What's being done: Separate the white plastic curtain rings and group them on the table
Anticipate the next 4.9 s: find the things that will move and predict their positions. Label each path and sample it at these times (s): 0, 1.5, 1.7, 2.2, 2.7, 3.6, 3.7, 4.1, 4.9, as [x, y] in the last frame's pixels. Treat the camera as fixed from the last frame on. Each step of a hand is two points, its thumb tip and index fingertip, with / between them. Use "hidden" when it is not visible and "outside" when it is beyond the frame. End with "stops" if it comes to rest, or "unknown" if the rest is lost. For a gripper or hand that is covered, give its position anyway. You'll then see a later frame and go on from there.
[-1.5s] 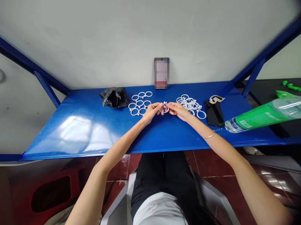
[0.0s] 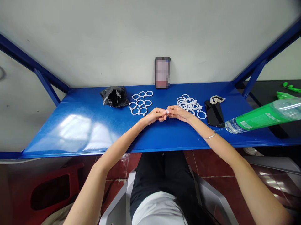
white plastic curtain ring: [167, 113] [167, 113] [167, 113] [167, 114] [167, 114] [167, 114] [167, 113] [166, 105] [167, 103]
left hand: [168, 111]/[165, 120] [168, 113]/[166, 118] [168, 113]/[165, 118] [169, 113]/[166, 118] [169, 114]/[166, 119] [168, 114]/[167, 118] [168, 112]/[167, 117] [166, 105]/[164, 105] [165, 106]/[163, 108]
right hand: [168, 111]/[169, 114] [167, 113]/[168, 115] [167, 114]/[168, 115] [166, 114]/[168, 116] [167, 115]/[169, 118] [166, 114]/[168, 118] [166, 113]/[168, 117] [166, 105]/[167, 108] [166, 107]/[165, 107]

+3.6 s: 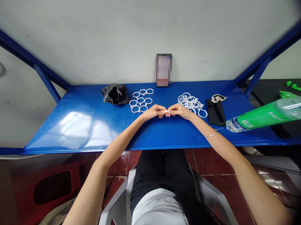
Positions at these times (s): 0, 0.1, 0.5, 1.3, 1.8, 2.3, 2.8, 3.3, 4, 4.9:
white plastic curtain ring: [168, 112] [168, 111] [167, 103] [168, 101] [169, 102] [169, 103] [169, 103] [169, 104] stops
left hand: [169, 112]/[168, 116] [169, 110]/[167, 115] [167, 103]/[164, 103] [166, 104]/[164, 106] [164, 103]/[164, 103] [164, 103]/[164, 105] [165, 103]/[164, 103] [164, 103]/[163, 106] [163, 103]/[163, 106] [166, 102]/[165, 102]
right hand: [167, 112]/[168, 116] [167, 111]/[168, 115] [167, 103]/[168, 106] [167, 105]/[165, 105] [167, 106]/[164, 95] [166, 107]/[163, 98] [166, 106]/[163, 97] [166, 107]/[162, 99] [165, 108]/[162, 99] [168, 102]/[165, 101]

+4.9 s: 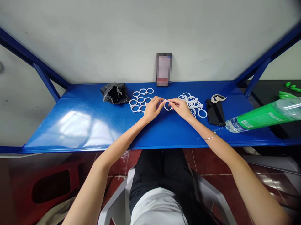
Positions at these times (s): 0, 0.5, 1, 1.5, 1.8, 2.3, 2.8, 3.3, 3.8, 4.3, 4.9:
left hand: [166, 102]/[164, 102] [165, 100]/[163, 106] [165, 100]/[162, 105] [169, 108]/[165, 101] [169, 108]/[165, 102] [169, 109]/[166, 103] [169, 109]/[166, 103] [169, 109]/[166, 103] [169, 109]/[166, 102] [169, 108]/[167, 98] [170, 110]/[168, 101]

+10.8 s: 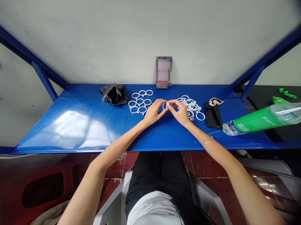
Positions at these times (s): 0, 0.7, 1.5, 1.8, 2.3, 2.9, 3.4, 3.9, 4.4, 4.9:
white plastic curtain ring: [165, 106] [165, 106] [166, 107] [166, 108] [166, 110] [166, 112] [166, 112] [166, 113] [166, 113] [165, 107]
left hand: [168, 109]/[167, 102] [167, 107]/[166, 105] [165, 103]/[165, 107] [166, 105]/[163, 112] [167, 110]/[162, 115] [168, 111]/[163, 116] [168, 112]/[163, 117] [168, 113]/[163, 118] [167, 114]/[163, 118] [166, 105]/[164, 107]
right hand: [167, 105]/[166, 104] [168, 103]/[169, 103] [168, 103]/[167, 106] [168, 105]/[170, 110] [167, 109]/[169, 112] [166, 111]/[168, 114] [166, 112]/[168, 114] [165, 113]/[169, 115] [165, 113]/[169, 115] [166, 106]/[167, 109]

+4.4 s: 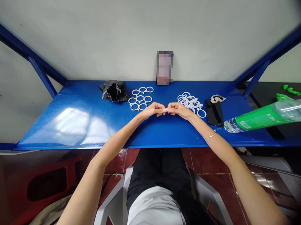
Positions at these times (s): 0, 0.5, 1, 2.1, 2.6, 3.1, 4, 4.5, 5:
white plastic curtain ring: [166, 110] [166, 104] [162, 106] [163, 102] [162, 103] stops
left hand: [168, 111]/[163, 115] [167, 102]/[165, 104] [166, 100]/[163, 103] [165, 98]/[165, 104] [170, 106]/[166, 98] [169, 107]/[166, 100] stops
right hand: [166, 110]/[169, 112] [167, 103]/[167, 106] [166, 105]/[165, 101] [166, 104]/[167, 101] [168, 102]/[166, 100] [168, 102]/[168, 102] [168, 102]/[169, 105] stops

